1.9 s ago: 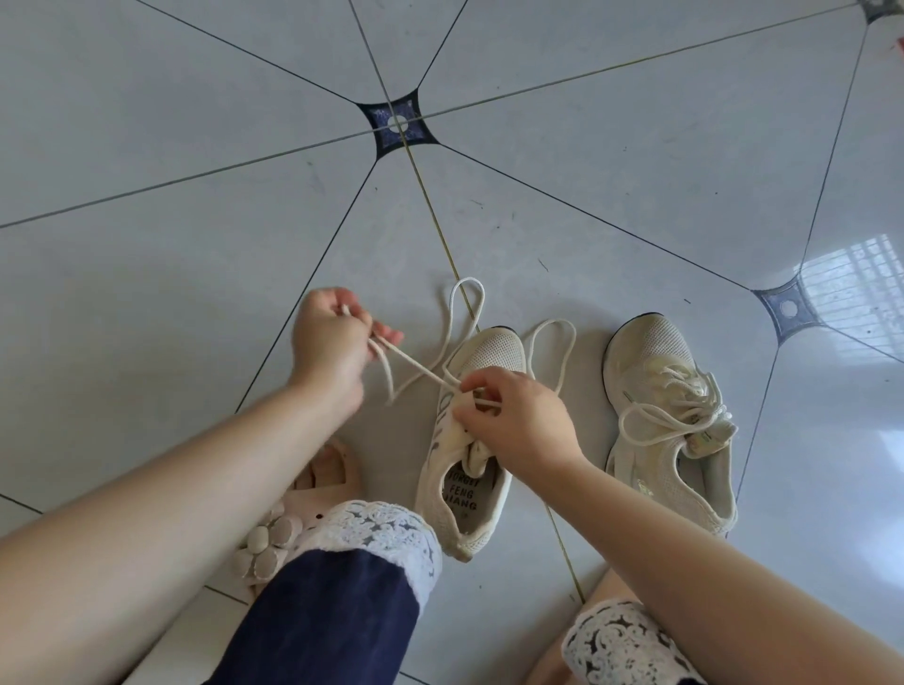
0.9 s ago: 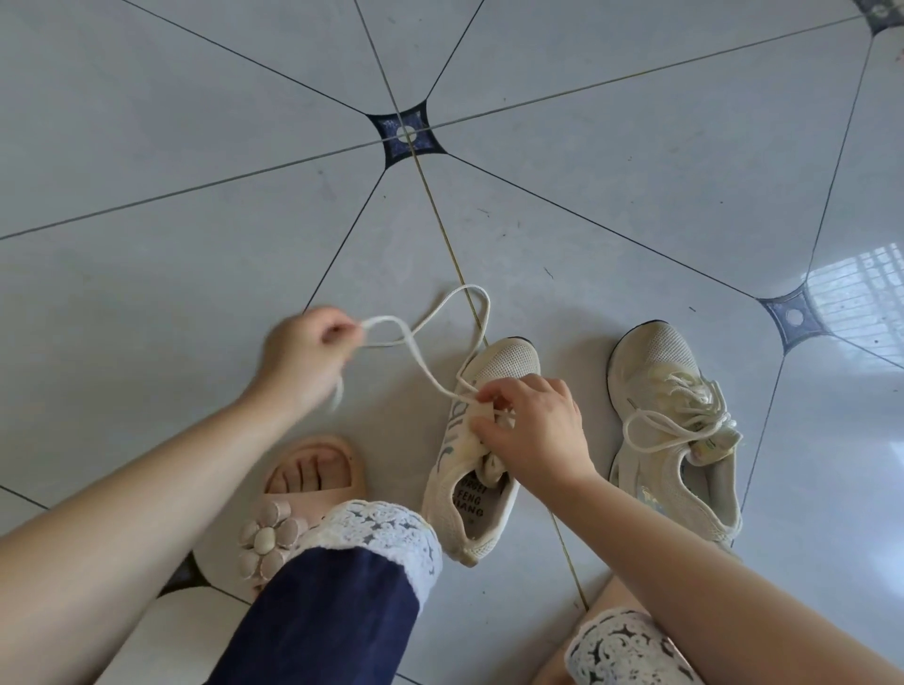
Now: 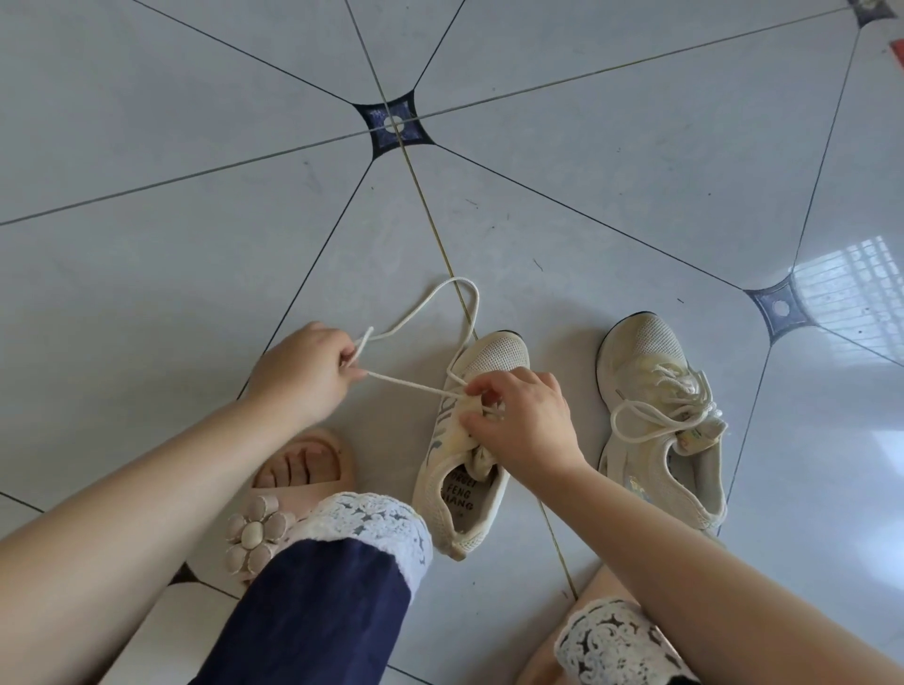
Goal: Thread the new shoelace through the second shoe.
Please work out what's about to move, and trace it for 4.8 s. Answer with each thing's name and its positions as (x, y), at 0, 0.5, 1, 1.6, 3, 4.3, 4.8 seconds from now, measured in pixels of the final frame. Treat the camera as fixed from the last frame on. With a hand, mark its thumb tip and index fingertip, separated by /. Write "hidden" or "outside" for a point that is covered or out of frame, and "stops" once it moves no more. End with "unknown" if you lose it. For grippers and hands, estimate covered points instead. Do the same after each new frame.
cream mesh sneaker: (468, 443) (473, 441) (469, 441) (467, 444) (474, 455) (473, 461) (474, 468)
white shoelace: (410, 360) (433, 341) (435, 367) (439, 329) (428, 354) stops
left hand: (367, 367)/(348, 359) (475, 395)/(465, 391) (406, 363)/(404, 373) (471, 355)/(487, 342) (491, 415)/(493, 419) (498, 421)/(506, 420) (499, 420)/(501, 419)
right hand: (465, 402)/(463, 381) (487, 420)/(531, 354) (496, 424)/(503, 378) (492, 407)/(507, 407) (505, 458)/(487, 438) (498, 438)/(503, 427) (499, 442)/(505, 436)

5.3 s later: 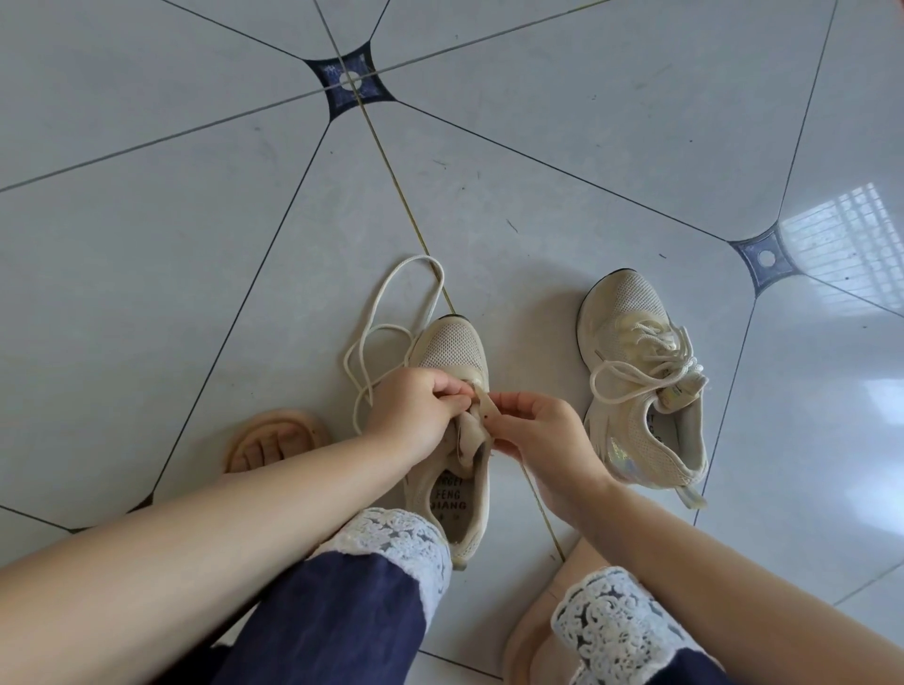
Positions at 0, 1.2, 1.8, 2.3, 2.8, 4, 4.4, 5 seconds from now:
cream mesh sneaker: (452, 441) (453, 442) (453, 444) (452, 445) (453, 443) (456, 444) (471, 414) (479, 416)
white shoelace: (397, 329) (398, 331) (410, 337) (495, 400) (493, 391) (501, 386) (502, 374) (487, 362)
left hand: (472, 395)/(482, 393) (512, 416)/(495, 380) (497, 422)/(494, 391) (479, 427)/(485, 396) (477, 423)/(481, 388) (474, 420)/(455, 349) (479, 406)/(455, 340) (477, 440)/(478, 381)
right hand: (478, 418)/(468, 407) (495, 411)/(490, 409) (563, 356)/(566, 352) (573, 326)/(558, 327) (524, 361)/(523, 363) (564, 314)/(563, 309) (604, 263)/(610, 263) (479, 383)/(480, 352)

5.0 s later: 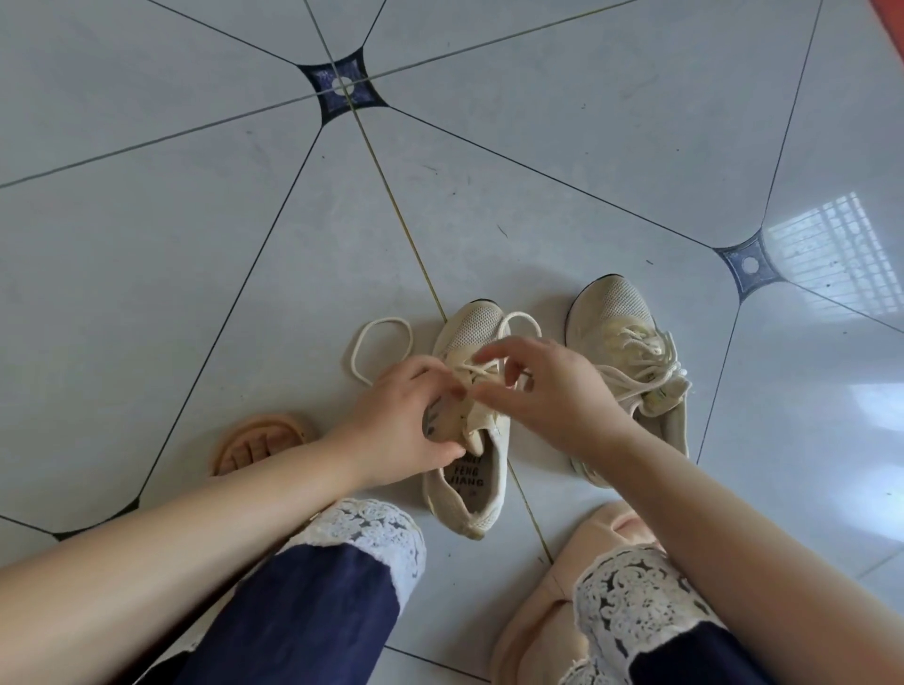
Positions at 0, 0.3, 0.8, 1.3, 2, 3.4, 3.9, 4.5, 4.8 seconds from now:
cream mesh sneaker: (468, 419) (456, 425) (452, 426) (450, 424) (447, 425) (450, 428) (450, 430) (444, 437) (440, 438)
white shoelace: (476, 366) (477, 378) (477, 381) (472, 380) (460, 378) (452, 376) (454, 382) (446, 382) (445, 383)
left hand: (466, 444)/(467, 385) (433, 432)/(454, 379) (454, 425)/(452, 381) (437, 382)/(444, 382) (449, 385)/(447, 389) (438, 388)/(443, 391) (445, 388)/(448, 389) (435, 405)/(442, 394) (431, 403)/(440, 396)
right hand: (467, 387)/(469, 356) (467, 423)/(467, 412) (461, 420)/(454, 411) (498, 382)/(508, 337) (480, 365)/(474, 342) (459, 393)/(455, 392) (460, 396)/(461, 403) (447, 399)/(449, 406) (445, 398)/(452, 402)

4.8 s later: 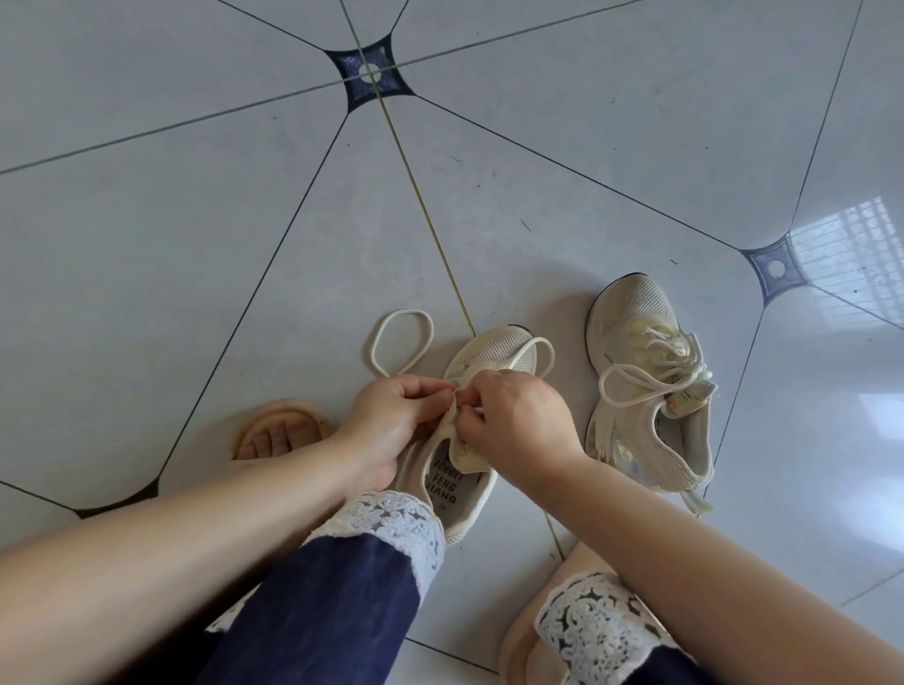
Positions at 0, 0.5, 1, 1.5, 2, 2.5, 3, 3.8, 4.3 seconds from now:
white shoelace: (466, 377) (465, 383) (462, 385) (464, 389) (411, 374) (434, 382) (422, 363) (401, 394) (408, 404)
left hand: (453, 397)/(461, 390) (451, 397)/(457, 392) (447, 386)/(454, 374) (435, 379)/(440, 366) (283, 300)/(294, 278) (439, 376)/(434, 386) (455, 365)/(431, 362) (400, 340)/(400, 348) (375, 334)/(373, 346)
right hand: (467, 392)/(472, 397) (473, 404)/(476, 406) (469, 402)/(471, 407) (445, 407)/(462, 372) (443, 420)/(456, 374) (439, 423)/(457, 376) (438, 426)/(460, 377) (438, 429)/(481, 341) (475, 410)/(495, 355)

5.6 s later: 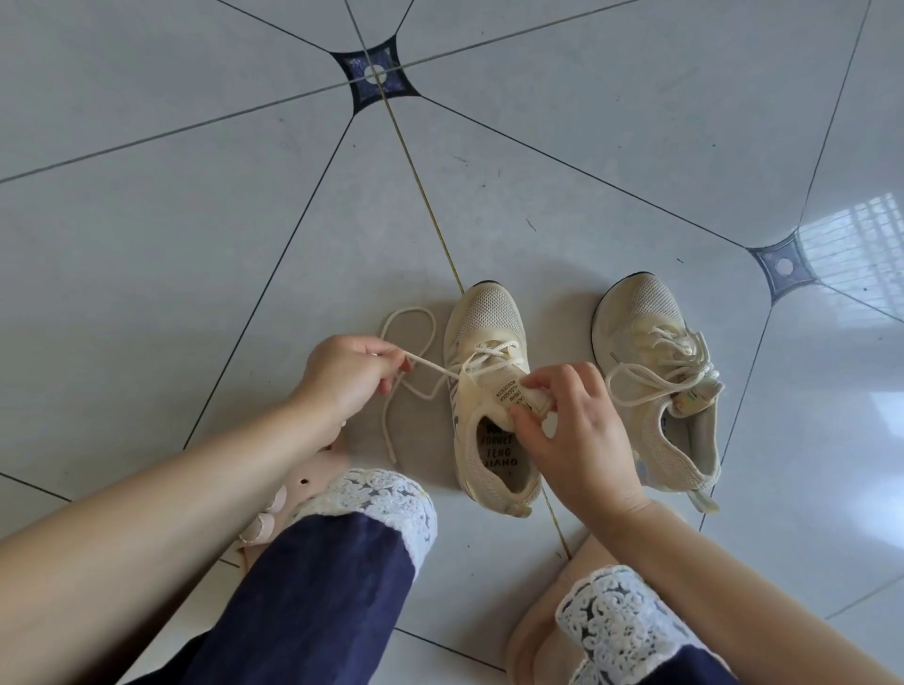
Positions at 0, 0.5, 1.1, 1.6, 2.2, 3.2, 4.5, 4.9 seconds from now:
white shoelace: (435, 367) (434, 387) (451, 371) (522, 321) (474, 357) (499, 353) stops
left hand: (400, 349)/(412, 366) (445, 385)/(444, 417) (433, 265)/(434, 271) (517, 355)/(517, 374) (501, 297)/(517, 322) (498, 351)/(513, 372) (522, 376)/(528, 380) (506, 382)/(504, 398)
right hand: (514, 404)/(529, 382) (502, 416)/(517, 396) (501, 406)/(505, 402) (583, 231)/(559, 239) (466, 350)/(452, 380) (520, 384)/(519, 379) (536, 399)/(513, 387) (538, 403)/(513, 389)

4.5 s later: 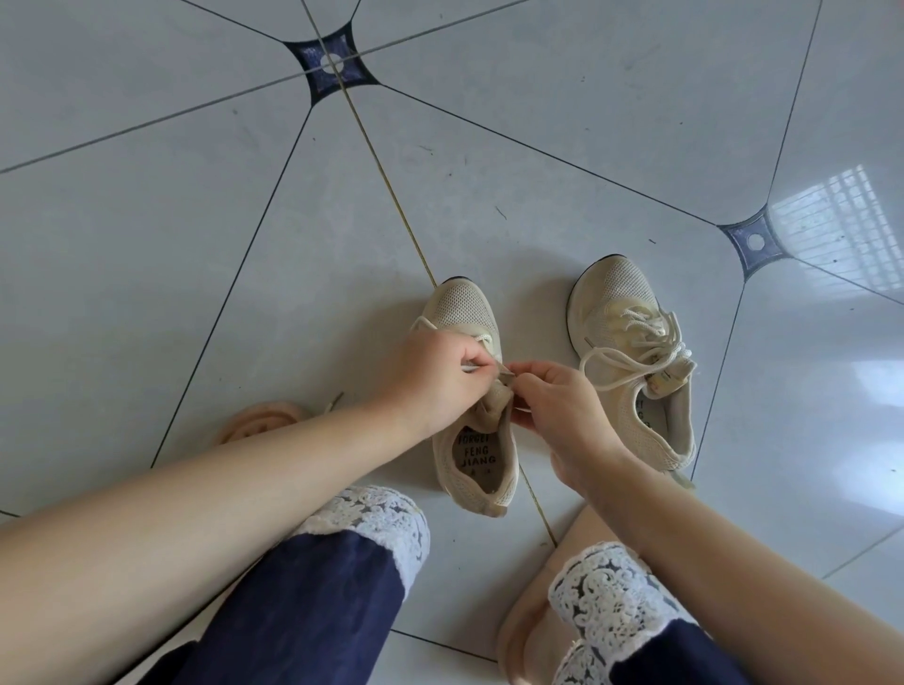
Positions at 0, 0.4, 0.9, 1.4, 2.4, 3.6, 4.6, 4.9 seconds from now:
cream mesh sneaker: (473, 398) (473, 400) (473, 400) (472, 400) (465, 396) (466, 393) (455, 386) (444, 389)
white shoelace: (473, 353) (469, 348) (470, 348) (474, 348) (524, 357) (501, 348) (476, 345) (453, 350)
left hand: (494, 366)/(500, 369) (477, 374)/(475, 390) (474, 372)/(468, 384) (489, 363)/(486, 376) (495, 384)/(493, 352) (500, 377)/(493, 332) (450, 416)/(448, 320) (428, 403)/(419, 343)
right hand: (510, 388)/(485, 378) (512, 392)/(484, 380) (507, 396)/(479, 382) (495, 377)/(490, 373) (722, 269)/(723, 261) (477, 345)/(519, 382) (495, 341)/(504, 301) (458, 393)/(454, 375)

